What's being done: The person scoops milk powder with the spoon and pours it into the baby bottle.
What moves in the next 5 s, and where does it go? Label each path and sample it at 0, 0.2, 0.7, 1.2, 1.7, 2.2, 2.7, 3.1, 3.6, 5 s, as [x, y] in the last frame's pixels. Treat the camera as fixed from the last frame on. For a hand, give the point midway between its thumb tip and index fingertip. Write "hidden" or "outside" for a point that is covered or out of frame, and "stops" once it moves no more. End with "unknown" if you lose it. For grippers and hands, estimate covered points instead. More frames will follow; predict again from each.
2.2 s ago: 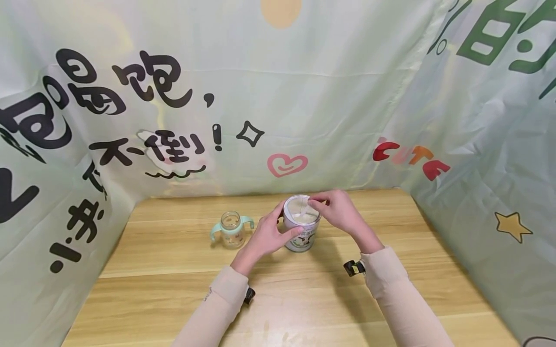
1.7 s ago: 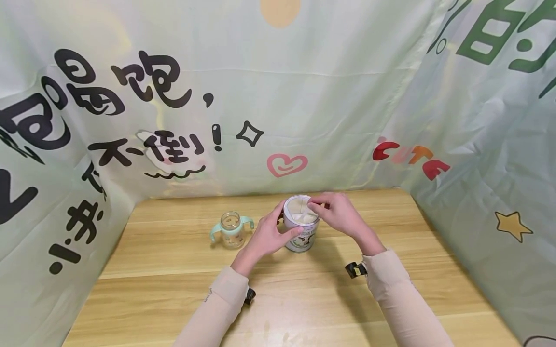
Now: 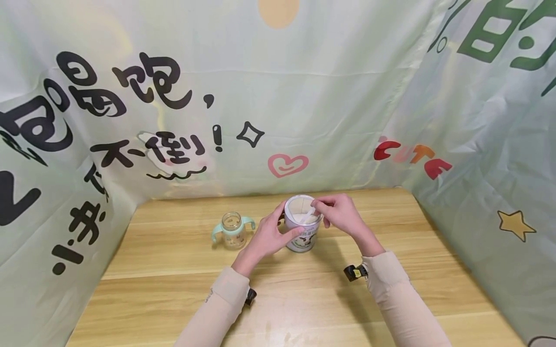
small white plastic measuring spoon: [309, 212] [310, 210] [310, 207] [312, 203] [308, 193] [291, 192] [274, 194] [262, 200] [247, 206] [240, 213]
left hand: [303, 214] [303, 214] [302, 214] [303, 216] [295, 212] [266, 203] [243, 206] [235, 213] [234, 221] [237, 222]
right hand: [317, 206] [320, 202] [325, 198] [331, 192] [329, 184] [312, 182] [293, 185] [279, 191] [264, 199] [256, 210]

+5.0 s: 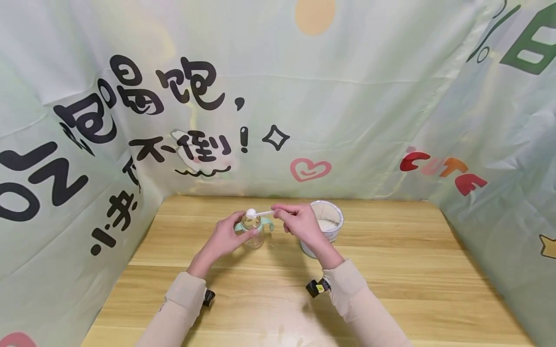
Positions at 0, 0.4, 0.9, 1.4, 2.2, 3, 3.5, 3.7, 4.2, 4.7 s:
small white plastic measuring spoon: [261, 214] [261, 215] [261, 215] [260, 216] [264, 212] [263, 218] [264, 215] [265, 211] [277, 204] [295, 200]
left hand: [257, 223] [256, 223] [256, 223] [256, 222] [257, 223] [257, 224] [257, 224] [258, 223] [257, 219] [271, 212]
right hand: [277, 212] [276, 213] [277, 215] [279, 218] [283, 209] [281, 217] [282, 214] [285, 210] [300, 203] [319, 199]

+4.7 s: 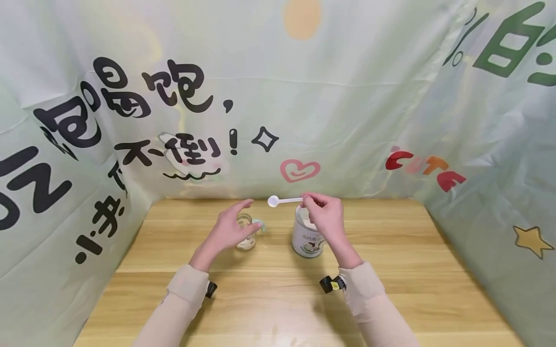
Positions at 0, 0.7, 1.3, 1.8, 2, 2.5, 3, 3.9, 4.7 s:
small white plastic measuring spoon: [285, 200] [307, 199] [324, 206] [325, 211] [324, 213] [321, 216] [320, 220] stops
left hand: [262, 213] [292, 212] [306, 214] [312, 216] stops
right hand: [309, 199] [332, 198] [349, 203] [345, 207] [342, 209] [336, 213] [333, 218] [329, 217] [328, 219]

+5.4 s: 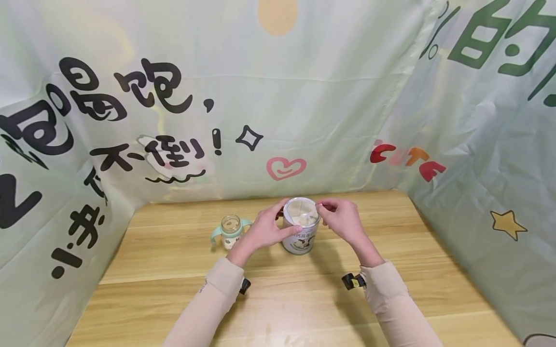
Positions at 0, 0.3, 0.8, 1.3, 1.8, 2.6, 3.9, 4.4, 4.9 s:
small white plastic measuring spoon: [310, 217] [310, 216] [309, 213] [311, 208] [312, 201] [296, 196] [257, 202] [245, 208] [240, 212]
left hand: [303, 214] [303, 214] [304, 214] [302, 214] [301, 215] [278, 208] [245, 215] [240, 218] [237, 224]
right hand: [322, 207] [323, 205] [323, 203] [330, 201] [331, 195] [316, 191] [275, 196] [261, 202] [254, 206]

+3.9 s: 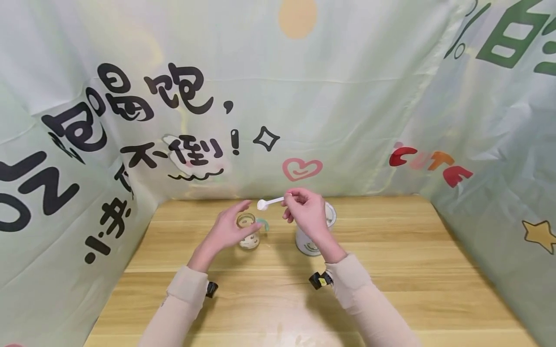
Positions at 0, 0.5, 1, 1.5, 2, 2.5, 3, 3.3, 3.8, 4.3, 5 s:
small white plastic measuring spoon: [272, 201] [260, 207] [255, 211] [254, 212] stops
left hand: [260, 214] [255, 217] [252, 222] stops
right hand: [289, 196] [276, 201] [269, 206] [267, 209] [268, 212] [268, 214] stops

